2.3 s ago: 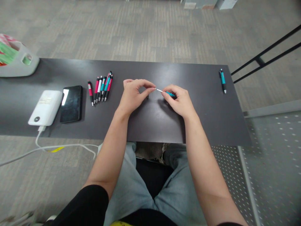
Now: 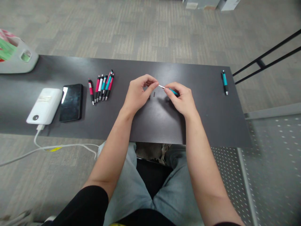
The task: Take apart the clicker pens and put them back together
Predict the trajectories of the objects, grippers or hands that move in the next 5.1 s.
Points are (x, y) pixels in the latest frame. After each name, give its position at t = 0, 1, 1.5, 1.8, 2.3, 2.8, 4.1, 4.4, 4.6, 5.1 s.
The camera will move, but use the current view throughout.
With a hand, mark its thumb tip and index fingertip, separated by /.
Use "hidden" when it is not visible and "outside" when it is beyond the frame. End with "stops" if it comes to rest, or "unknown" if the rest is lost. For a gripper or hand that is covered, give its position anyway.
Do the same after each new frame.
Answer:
teal pen barrel: (174, 92) (170, 93) (165, 94) (165, 94) (168, 85) (170, 89) (176, 84) (172, 92) (168, 95) (162, 96)
white ink refill: (161, 87) (160, 94) (158, 93) stops
left hand: (159, 82)/(155, 84) (153, 94)/(155, 90) (147, 90)/(150, 87) (149, 94)/(152, 89) (151, 96)/(153, 93) (150, 94)/(153, 90) (153, 94)/(156, 90) (154, 94)/(159, 88) (152, 92)/(155, 86) (152, 93)/(153, 90)
right hand: (163, 89)/(162, 90) (161, 96)/(162, 93) (155, 99)/(157, 94) (156, 97)/(157, 93) (164, 85)/(160, 81) (168, 91)/(167, 88) (166, 83)/(169, 87) (161, 88)/(175, 97) (162, 88)/(173, 96) (165, 100)/(163, 88)

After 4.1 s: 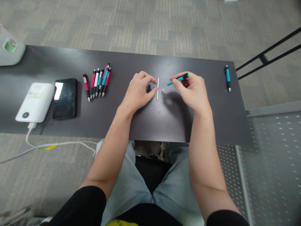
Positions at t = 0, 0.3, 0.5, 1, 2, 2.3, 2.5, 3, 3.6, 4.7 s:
teal pen barrel: (178, 80) (174, 88) (169, 91) (163, 92) (165, 91) (165, 91) (166, 90) (176, 79) (181, 76) (170, 83)
small white clicker piece: (163, 90) (163, 90) (163, 90) (163, 90) (163, 90) (163, 90) (163, 90) (162, 90) (163, 77) (166, 80)
left hand: (154, 90)/(156, 85) (155, 90)/(159, 83) (152, 87)/(155, 81) (152, 89)/(154, 85) (157, 92)/(160, 91) (148, 83)/(151, 80) (147, 83)/(150, 80) (157, 92)/(160, 92) (160, 78)/(158, 79) (168, 81)/(159, 83)
right hand: (168, 78)/(170, 82) (163, 83)/(176, 93) (163, 84)/(174, 93) (166, 96)/(163, 84) (162, 103)/(162, 81) (163, 104)/(161, 79) (162, 102)/(162, 81) (176, 74)/(169, 78) (180, 68)/(174, 81) (163, 86)/(163, 84)

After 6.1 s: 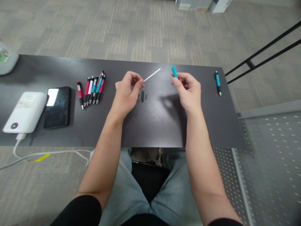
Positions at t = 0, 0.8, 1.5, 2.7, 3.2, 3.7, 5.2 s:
teal pen barrel: (175, 73) (163, 89) (154, 89) (153, 90) (154, 90) (154, 87) (139, 82)
white ink refill: (151, 75) (145, 84) (142, 75) (143, 78) (145, 78) (149, 76) (142, 70)
left hand: (143, 81)/(142, 83) (145, 80)/(138, 80) (153, 75)/(143, 77) (150, 74)/(146, 81) (150, 75)/(147, 83) (162, 88)/(152, 86) (145, 81)/(139, 83)
right hand: (171, 78)/(170, 77) (158, 91)/(156, 88) (149, 95)/(149, 91) (149, 96)/(149, 92) (149, 96)/(149, 92) (151, 95)/(150, 92) (146, 98)/(146, 95)

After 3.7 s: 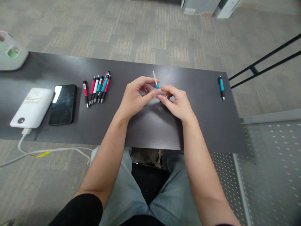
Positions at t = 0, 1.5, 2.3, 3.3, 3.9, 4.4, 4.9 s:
teal pen barrel: (159, 89) (144, 83) (151, 92) (143, 81) (144, 82) (145, 84) (145, 92)
white ink refill: (155, 78) (149, 73) (161, 87) (148, 71) (150, 72) (151, 74) (157, 85)
black pen grip: (146, 97) (146, 97) hidden (146, 99) (149, 100) (155, 98) (174, 80)
small pen spring: hidden (151, 97) (168, 82) (150, 66) (152, 67) (153, 70) (161, 82)
left hand: (167, 91)/(156, 87) (150, 83)/(144, 84) (158, 95)/(153, 94) (149, 81)/(143, 82) (150, 82)/(144, 83) (147, 84)/(145, 84) (150, 92)/(151, 91)
right hand: (156, 97)/(154, 93) (150, 99)/(149, 96) (167, 78)/(171, 81) (146, 105)/(144, 98) (152, 102)/(147, 95) (153, 104)/(151, 97) (180, 76)/(180, 76)

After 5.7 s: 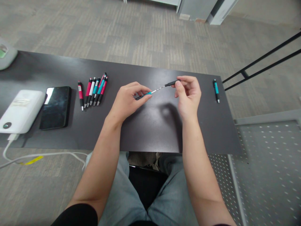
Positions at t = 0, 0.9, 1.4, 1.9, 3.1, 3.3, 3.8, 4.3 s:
black pen grip: (171, 83) (158, 92) (158, 95) (159, 94) stops
right hand: (174, 77)/(174, 80) (159, 88)/(164, 93) (154, 90)/(165, 100) (159, 87)/(168, 100) (163, 85)/(169, 99) (163, 85)/(169, 99) (163, 85)/(170, 99) (160, 86)/(169, 99)

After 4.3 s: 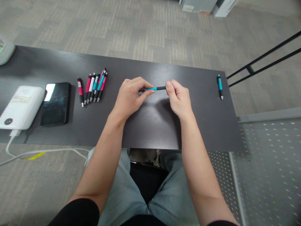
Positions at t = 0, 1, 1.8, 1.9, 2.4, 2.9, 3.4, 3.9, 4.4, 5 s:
teal pen barrel: (148, 90) (149, 93) (151, 92) (151, 92) (156, 90) (159, 92) (157, 92) (157, 92) (162, 97) (164, 89)
black pen grip: (161, 88) (165, 89) (166, 89) (166, 89) (169, 87) (177, 87) (174, 87) (173, 87) (178, 81) (158, 83)
silver pen tip: hidden (172, 89) (175, 87) (177, 86) (180, 84) (187, 84) (185, 85) (184, 84) (185, 74) (153, 78)
left hand: (156, 91)/(151, 92) (161, 94)/(152, 93) (163, 92)/(155, 94) (164, 92)/(156, 94) (162, 89)/(161, 90) (165, 92)/(163, 93) (164, 92)/(163, 93) (167, 91)/(163, 94) (151, 83)/(147, 84) (145, 85)/(137, 87)
right hand: (161, 81)/(171, 95) (155, 86)/(167, 95) (162, 83)/(169, 95) (163, 83)/(170, 95) (170, 81)/(169, 93) (170, 85)/(167, 94) (174, 82)/(167, 93) (164, 84)/(163, 92) (167, 84)/(169, 87) (159, 86)/(159, 86)

